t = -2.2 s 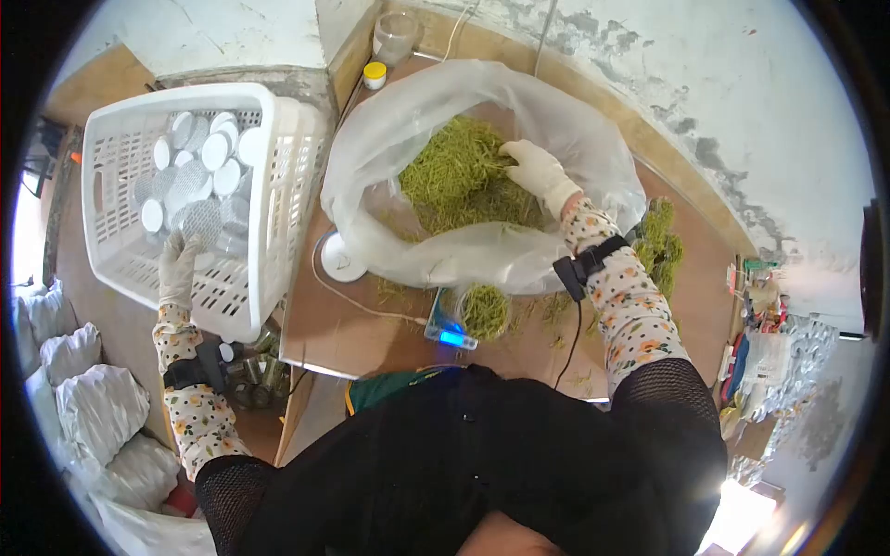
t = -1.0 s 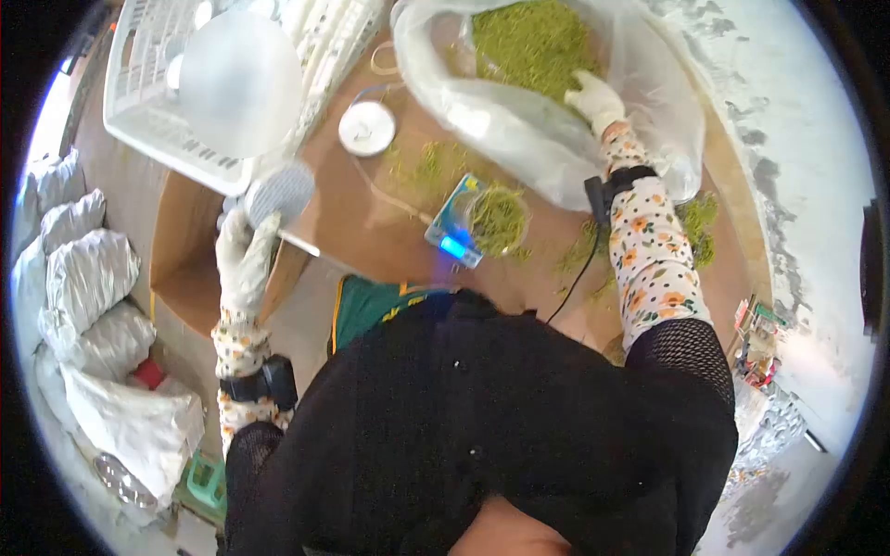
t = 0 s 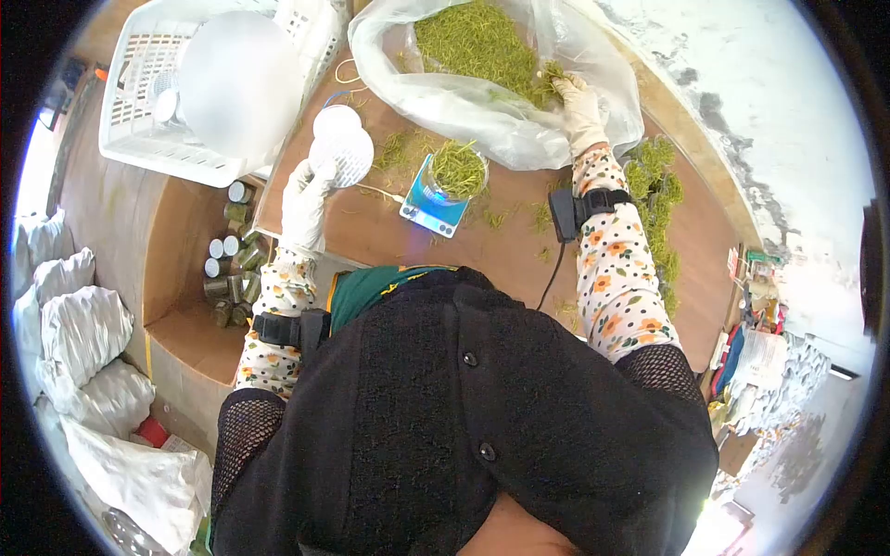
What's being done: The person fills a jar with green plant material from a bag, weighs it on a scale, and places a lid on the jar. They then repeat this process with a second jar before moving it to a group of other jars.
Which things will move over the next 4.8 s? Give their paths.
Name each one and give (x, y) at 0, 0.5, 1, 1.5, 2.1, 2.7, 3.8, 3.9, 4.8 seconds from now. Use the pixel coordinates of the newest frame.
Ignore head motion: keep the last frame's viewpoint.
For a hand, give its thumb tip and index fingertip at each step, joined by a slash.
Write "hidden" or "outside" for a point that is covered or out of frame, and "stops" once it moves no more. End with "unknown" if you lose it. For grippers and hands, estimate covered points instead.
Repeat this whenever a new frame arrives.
round white jar lid with printed liner: (342, 156) (340, 158) (342, 162) (340, 159) (338, 164) (326, 172) (324, 172) (329, 168) (336, 169)
handful of green plant strands: (551, 81) (490, 145) hidden hidden hidden hidden hidden hidden hidden
left hand: (326, 167)/(334, 156) (325, 167)/(331, 157) (329, 171)/(333, 162) (325, 168)/(330, 159) (327, 175)/(330, 163) (314, 184)/(316, 174) (316, 185)/(317, 176) (319, 179)/(320, 169) (319, 180)/(325, 169)
right hand: (553, 82)/(551, 78) (502, 150)/(491, 130) (445, 177)/(449, 174) (483, 147)/(476, 134) (506, 131)/(499, 124) (527, 103)/(531, 95) (532, 76)/(531, 73) (542, 81)/(538, 75) (456, 170)/(453, 161)

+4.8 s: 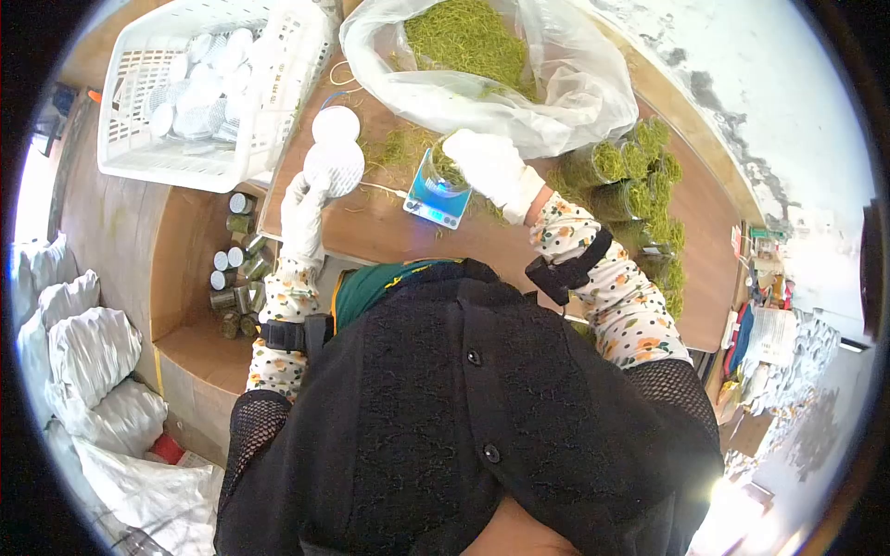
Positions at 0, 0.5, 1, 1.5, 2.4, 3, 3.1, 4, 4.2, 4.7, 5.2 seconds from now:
round white jar lid with printed liner: (335, 165) (351, 135) (509, 137) (523, 154) (487, 134) (476, 135) (480, 135) (499, 140) (500, 141) (499, 139) (444, 161)
left hand: (319, 177)/(325, 166) (336, 149)/(339, 135) (495, 128)/(494, 117) (423, 155)/(400, 123) (487, 178)/(480, 137) (470, 165)/(469, 154) (473, 164)/(470, 152) (483, 158)/(489, 142) (479, 162)/(498, 141) (442, 153)/(415, 89) (463, 201)/(437, 135)
right hand: (454, 158)/(451, 149) (520, 109)/(515, 108) (496, 154)/(528, 76) (523, 133)/(506, 128) (479, 118)/(474, 103) (480, 117)/(474, 103) (485, 117)/(479, 104) (507, 121)/(502, 106) (510, 123)/(504, 106) (495, 118)/(490, 109) (442, 184)/(433, 143)

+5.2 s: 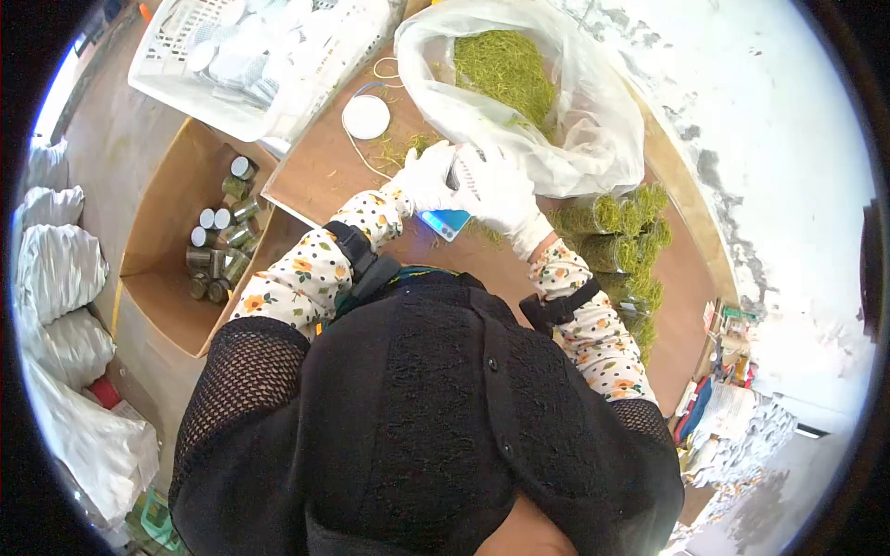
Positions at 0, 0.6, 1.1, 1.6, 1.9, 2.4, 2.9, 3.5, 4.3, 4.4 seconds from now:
round white jar lid with printed liner: (467, 171) (559, 158) (593, 168) (395, 190) hidden hidden hidden hidden hidden hidden
clear plastic jar of green strands: (453, 188) (508, 162) (538, 167) (331, 209) (207, 250) hidden hidden hidden hidden hidden
round white jar lid: (366, 117) (366, 117) (366, 117) (366, 117) (366, 117) (366, 117) (367, 137) (366, 134) (355, 155) (357, 156)
clear plastic jar of green strands: (592, 215) (592, 215) (592, 215) (592, 215) (592, 215) (592, 215) (610, 240) (531, 215) (469, 170) (469, 170)
left hand: (475, 212)/(465, 147) (465, 126)/(494, 135) (528, 184)/(528, 108) (334, 191)/(312, 148) (261, 213)/(256, 190) (368, 150)/(375, 97) (364, 155)/(375, 98) (371, 162)/(368, 103) (361, 180)/(354, 119) (363, 181)/(353, 120)
right hand: (459, 191)/(462, 152) (573, 153)/(558, 116) (596, 154)/(590, 131) (405, 173)/(402, 138) (471, 174)/(465, 157) (641, 266)/(669, 254) (603, 246)/(633, 222) (524, 225)/(545, 189) (510, 181)/(534, 140) (519, 187)/(535, 149)

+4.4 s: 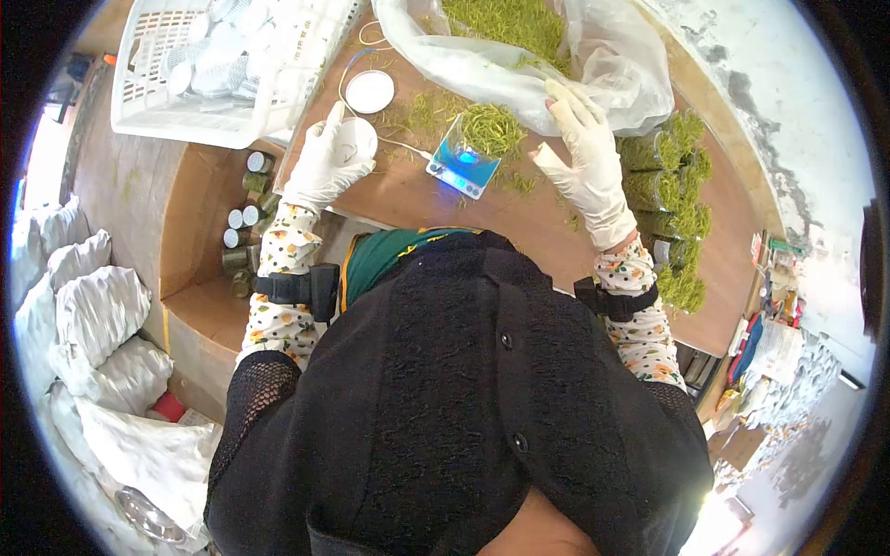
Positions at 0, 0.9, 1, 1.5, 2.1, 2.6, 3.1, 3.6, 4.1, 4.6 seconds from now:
round white jar lid: (353, 140) (342, 127) (342, 126) (351, 127) (340, 130) (348, 124) (345, 136) (351, 121) (587, 111) (577, 153)
left hand: (367, 165)/(339, 104) (362, 143)/(325, 100) (362, 141)/(322, 98) (369, 150)/(329, 104) (360, 158)/(316, 114) (367, 156)/(323, 107) (368, 161)/(323, 108) (377, 147)/(333, 74) (555, 137)/(595, 13) (387, 158)/(366, 107)
right hand: (538, 145)/(550, 99) (492, 174)/(491, 136) (486, 176)/(488, 136) (464, 170)/(482, 147) (534, 43)/(535, 32) (571, 26)/(569, 22) (495, 122)/(489, 100) (535, 84)/(531, 63) (646, 87)/(578, 45) (598, 124)/(569, 110)

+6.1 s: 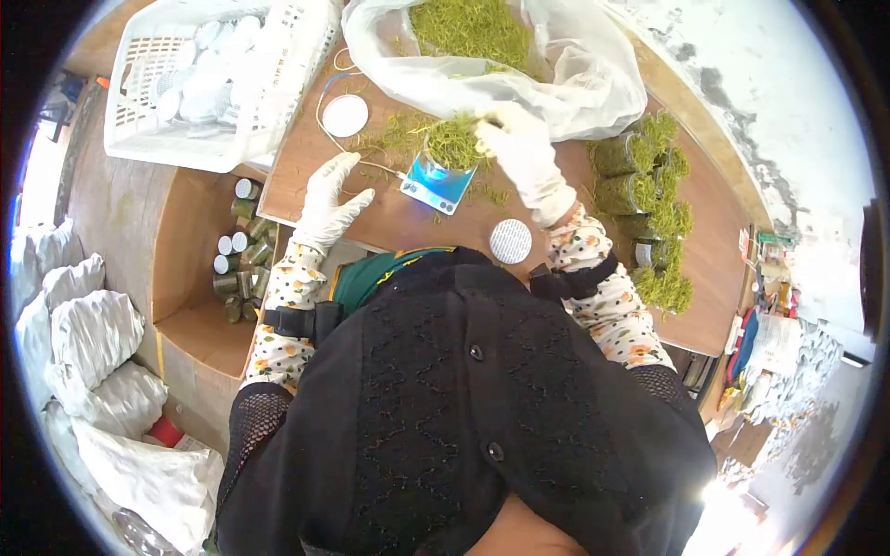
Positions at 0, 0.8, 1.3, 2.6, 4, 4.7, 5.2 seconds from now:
round white jar lid: (510, 240) (503, 247) (527, 183) (542, 160) (481, 113) (501, 116) (437, 154)
clear plastic jar of green strands: (451, 149) (451, 149) (451, 149) (451, 149) (451, 149) (451, 149) (434, 170)
left hand: (364, 194)/(358, 158) (362, 192)/(351, 152) (370, 194)/(357, 151) (464, 91)/(463, 86) (472, 147)/(470, 137) (438, 90)/(430, 50) (456, 185)/(433, 126)
right hand: (478, 131)/(474, 114) (502, 258)/(496, 226) (528, 182)/(527, 152) (553, 147)/(541, 123) (479, 94)/(466, 87) (507, 97)/(490, 84) (436, 166)/(423, 130)

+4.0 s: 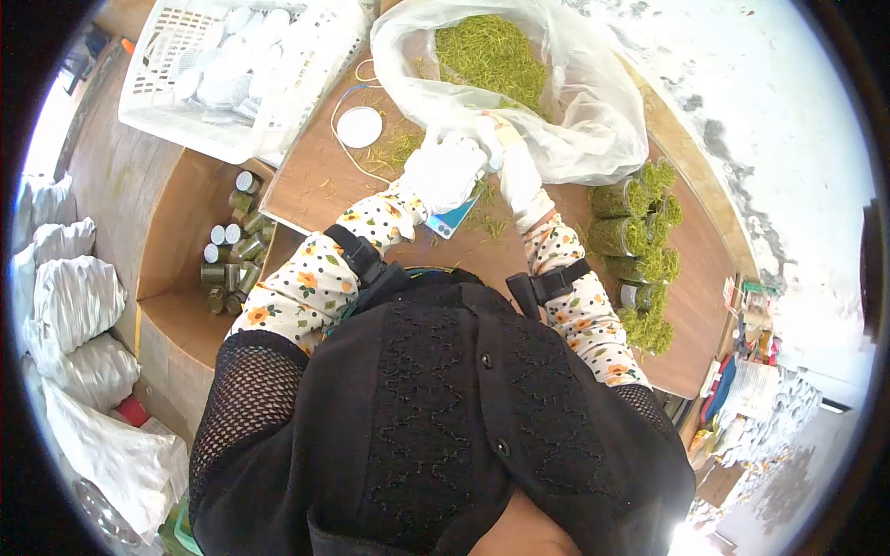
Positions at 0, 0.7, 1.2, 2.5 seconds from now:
round white jar lid: (491, 143) (510, 149) (445, 176) (493, 150)
clear plastic jar of green strands: (473, 181) (473, 181) (430, 194) (428, 168)
left hand: (476, 174)/(476, 165) (456, 116)/(453, 76) (457, 209)/(442, 149) (436, 201)/(468, 122)
right hand: (490, 124)/(479, 115) (517, 130)/(503, 116) (441, 188)/(434, 152) (513, 99)/(481, 91)

